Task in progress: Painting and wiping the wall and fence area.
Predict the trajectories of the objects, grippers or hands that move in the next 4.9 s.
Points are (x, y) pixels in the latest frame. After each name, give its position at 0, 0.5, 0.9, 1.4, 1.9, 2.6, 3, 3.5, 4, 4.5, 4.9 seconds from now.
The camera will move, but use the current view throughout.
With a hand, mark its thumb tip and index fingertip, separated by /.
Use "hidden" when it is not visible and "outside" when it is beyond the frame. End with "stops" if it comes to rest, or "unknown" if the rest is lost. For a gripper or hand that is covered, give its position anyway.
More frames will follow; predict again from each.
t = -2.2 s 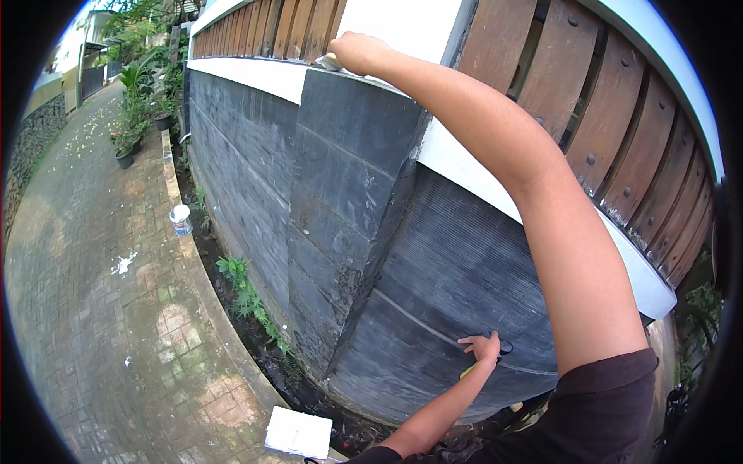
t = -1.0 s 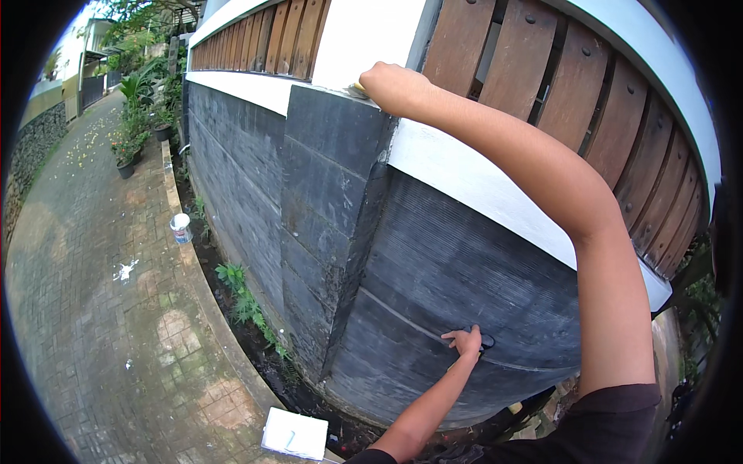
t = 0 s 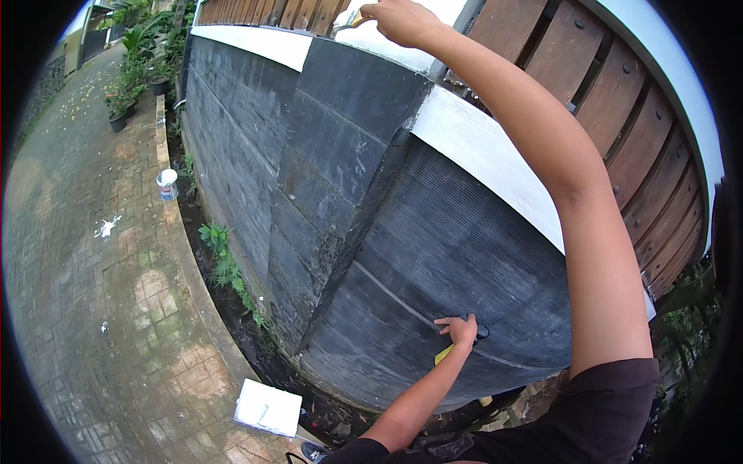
wooden-handled paintbrush: (354, 21) (351, 27) (370, 38) (430, 53) (489, 202) (317, 401) (322, 416) (260, 382) (255, 377) (268, 377) (278, 377)
yellow and grey cloth: (462, 345) (462, 346) (465, 345) (464, 341) (419, 356) outside (147, 392) (156, 98) (291, 9) (313, 2) (319, 2)
left hand: (472, 314)/(434, 324) (475, 315)/(436, 325) (474, 316)/(436, 326) (474, 312)/(436, 323) (425, 339)/(422, 334) (182, 457)/(188, 454) (126, 380)/(132, 378) (157, 90)/(159, 88) (301, 25)/(308, 16) (324, 21)/(337, 26) (335, 25)/(354, 32)
right hand: (396, 20)/(387, 17) (369, 22)/(359, 21) (383, 30)/(380, 31) (458, 55)/(446, 45) (519, 236)/(513, 213) (329, 408)/(329, 412) (319, 416)/(315, 424) (260, 384)/(258, 387) (249, 374)/(243, 377) (256, 362)/(252, 362) (270, 378)/(265, 375)

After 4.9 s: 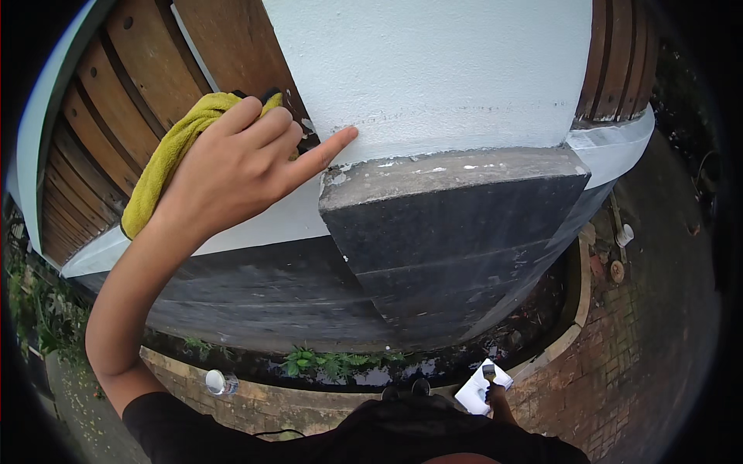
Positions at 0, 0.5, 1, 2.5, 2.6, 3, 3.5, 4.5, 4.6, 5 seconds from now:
wooden-handled paintbrush: (490, 377) (487, 395) (491, 390) (483, 393) (473, 393) (480, 410) (494, 399) (460, 414) (455, 409) (416, 372)
yellow and grey cloth: (186, 139) (152, 143) (183, 136) (353, 6) (421, 2) outside (199, 251) (269, 369) (273, 370) (271, 365)
left hand: (276, 142)/(348, 128) (264, 138)/(319, 115) (278, 146)/(329, 122) (475, 105)/(505, 83) (500, 105)/(528, 88) (527, 78)/(582, 93) (281, 280)/(281, 231) (275, 369)/(271, 362) (278, 370)/(274, 365) (274, 361)/(270, 359)
right hand: (488, 383)/(483, 387) (480, 389)/(478, 393) (487, 394)/(486, 399) (470, 411)/(471, 412) (471, 404)/(469, 406) (477, 409)/(478, 414) (491, 401)/(495, 407) (458, 420)/(455, 427) (454, 417)/(452, 422) (425, 386)/(427, 387)

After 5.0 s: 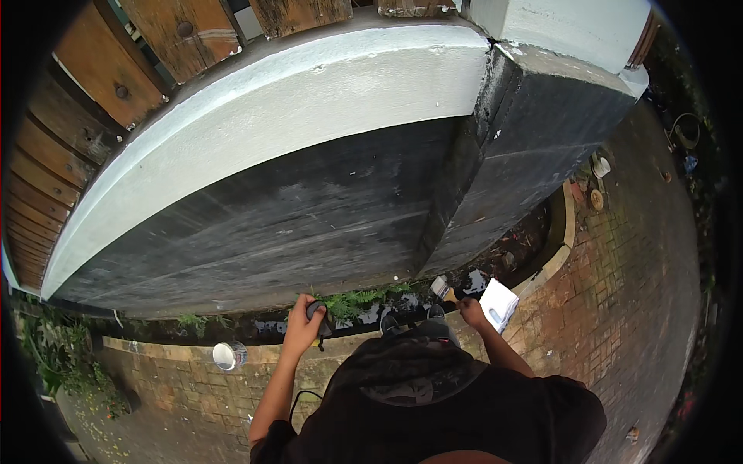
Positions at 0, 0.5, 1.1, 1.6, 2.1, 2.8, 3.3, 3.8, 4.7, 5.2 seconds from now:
wooden-handled paintbrush: (447, 292) (438, 278) (453, 273) (465, 268) (477, 265) (487, 266) (491, 262) (487, 265) (420, 286) (379, 263)
yellow and grey cloth: (317, 313) (392, 218) (433, 132) (414, 139) (445, 193) (479, 164) (482, 157) (464, 159) (292, 358) (257, 327)
left hand: (321, 308)/(313, 308) (396, 208)/(386, 201) (436, 122)/(421, 126) (410, 130)/(399, 141) (401, 138)/(400, 146) (441, 126)/(430, 124) (439, 123)/(443, 113) (424, 154)/(422, 132) (245, 389)/(261, 360) (223, 329)/(231, 322)

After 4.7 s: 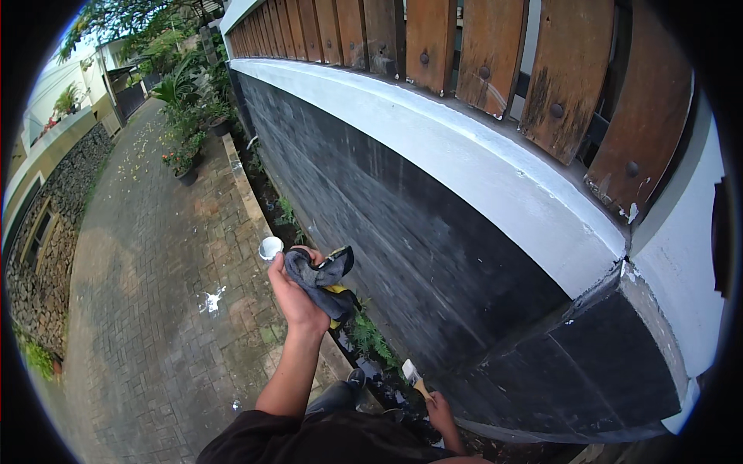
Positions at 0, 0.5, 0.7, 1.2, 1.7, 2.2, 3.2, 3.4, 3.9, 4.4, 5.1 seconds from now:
wooden-handled paintbrush: (418, 382) (423, 333) (396, 306) (379, 326) (386, 339) (367, 336) (348, 287) (348, 302) (380, 356) (384, 456) outside
yellow and grey cloth: (323, 281) (321, 259) (336, 264) (338, 286) (315, 277) (270, 357) (286, 326) (291, 321) (332, 342) (358, 353) outside
left hand: (282, 252)/(311, 257) (306, 232)/(314, 237) (334, 240)/(340, 246) (341, 266)/(352, 271) (311, 260)/(317, 263) (254, 340)/(259, 342) (277, 310)/(281, 319) (283, 302)/(286, 312) (336, 328)/(335, 330) (364, 340)/(364, 343) outside
right hand: (429, 400)/(430, 399) (432, 359)/(431, 360) (405, 331)/(408, 332) (385, 340)/(388, 343) (403, 355)/(397, 358) (377, 350)/(378, 355) (355, 303)/(357, 312) (354, 314)/(354, 323) (376, 372)/(368, 379) outside outside

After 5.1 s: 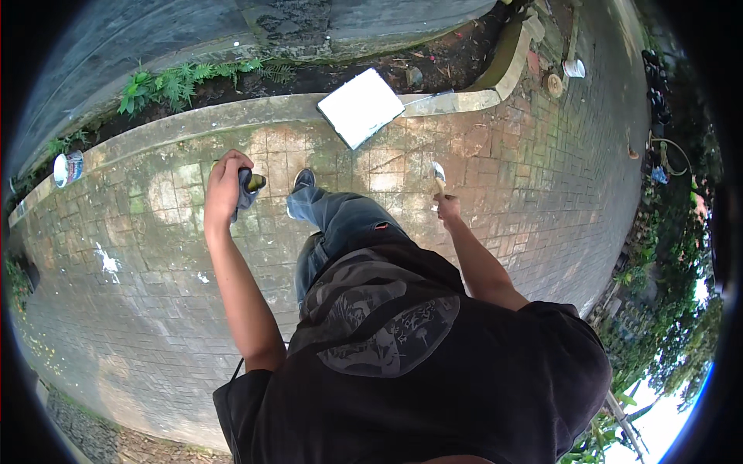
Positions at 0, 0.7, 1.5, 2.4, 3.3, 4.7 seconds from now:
wooden-handled paintbrush: (440, 181) (397, 107) (384, 111) stops
yellow and grey cloth: (247, 189) (387, 153) (417, 162) (388, 132) (362, 139) (358, 136)
long-handled paint roller: (403, 106) (403, 106) (398, 106) (383, 103) (392, 95) (373, 100)
left hand: (238, 160)/(247, 167) (444, 133)/(434, 140) (402, 150)/(410, 156) (370, 133)/(373, 134) (344, 135)/(345, 139) (340, 131)/(342, 135)
right hand: (435, 190)/(432, 198) (406, 103)/(408, 97) (437, 100)/(434, 92) (414, 80)/(411, 79) (445, 87)/(453, 86) (414, 94)/(423, 92)

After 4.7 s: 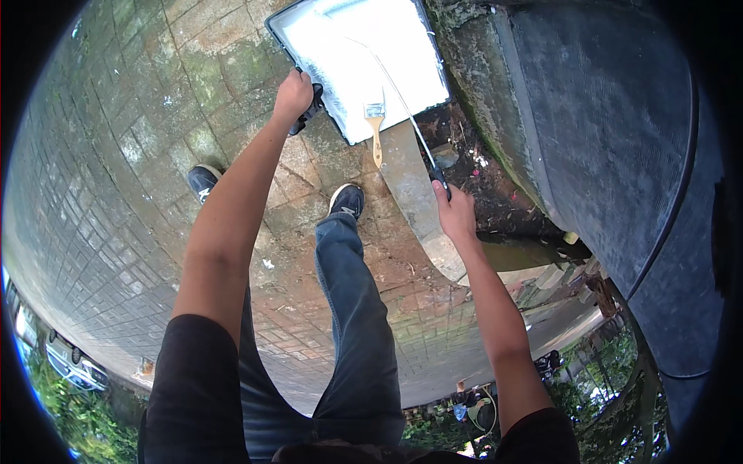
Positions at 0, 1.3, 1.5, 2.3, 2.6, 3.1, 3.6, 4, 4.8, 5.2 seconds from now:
yellow and grey cloth: (309, 107) (295, 116) (249, 169) (34, 223) hidden hidden hidden hidden hidden hidden
long-handled paint roller: (401, 100) (417, 159) (429, 166) hidden hidden hidden hidden hidden hidden hidden
left hand: (305, 70)/(301, 77) (300, 79)/(290, 86) (270, 129)/(263, 138) unknown
right hand: (437, 182)/(443, 196) (454, 251)/(459, 260) (465, 276)/(471, 285) (51, 155)/(88, 200) unknown

